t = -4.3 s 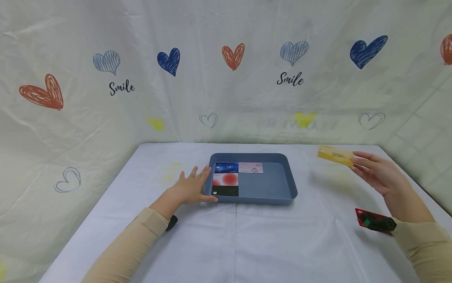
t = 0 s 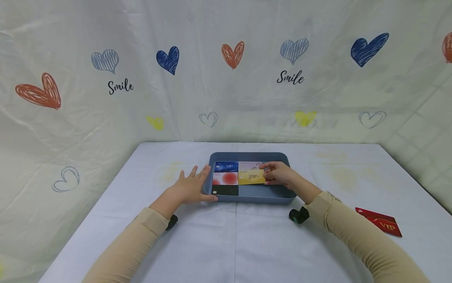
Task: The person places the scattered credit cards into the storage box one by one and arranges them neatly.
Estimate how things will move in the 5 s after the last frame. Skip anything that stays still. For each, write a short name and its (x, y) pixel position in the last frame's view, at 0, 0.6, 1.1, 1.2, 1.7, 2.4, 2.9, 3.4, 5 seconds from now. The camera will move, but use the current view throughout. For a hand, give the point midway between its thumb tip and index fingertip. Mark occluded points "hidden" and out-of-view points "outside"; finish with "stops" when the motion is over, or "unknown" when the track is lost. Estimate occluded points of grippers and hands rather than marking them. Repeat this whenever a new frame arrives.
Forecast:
right hand: (268, 172) (266, 175) (267, 179) (267, 179) (266, 180) (267, 181) (267, 178) (276, 168) (348, 188)

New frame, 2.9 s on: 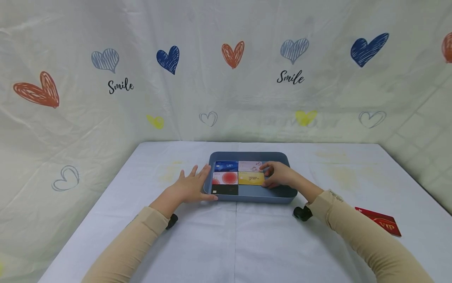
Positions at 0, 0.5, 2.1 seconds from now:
right hand: (267, 178) (276, 168) (348, 188)

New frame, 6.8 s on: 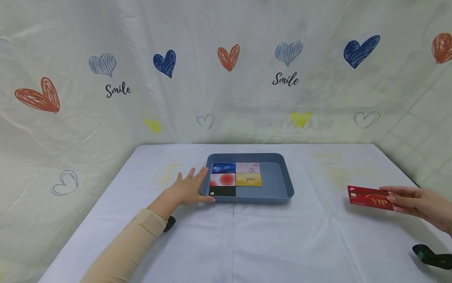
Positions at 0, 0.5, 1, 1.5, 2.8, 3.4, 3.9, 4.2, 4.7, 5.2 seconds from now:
red VIP card: (371, 198) (353, 182) (337, 166) (309, 168) (255, 178) (250, 185) (251, 189) stops
right hand: (390, 192) (375, 178) (358, 166) (326, 164) (273, 174) (265, 179) (265, 183) (264, 185) (265, 191) (266, 193)

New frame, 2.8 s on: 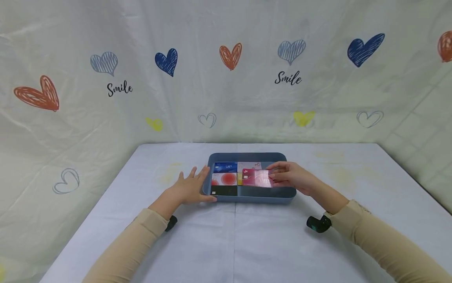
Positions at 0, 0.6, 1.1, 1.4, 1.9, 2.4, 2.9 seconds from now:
red VIP card: (257, 178) (252, 185) (253, 189) stops
right hand: (275, 173) (267, 179) (267, 183) (266, 184) (267, 191) (268, 193) (269, 194)

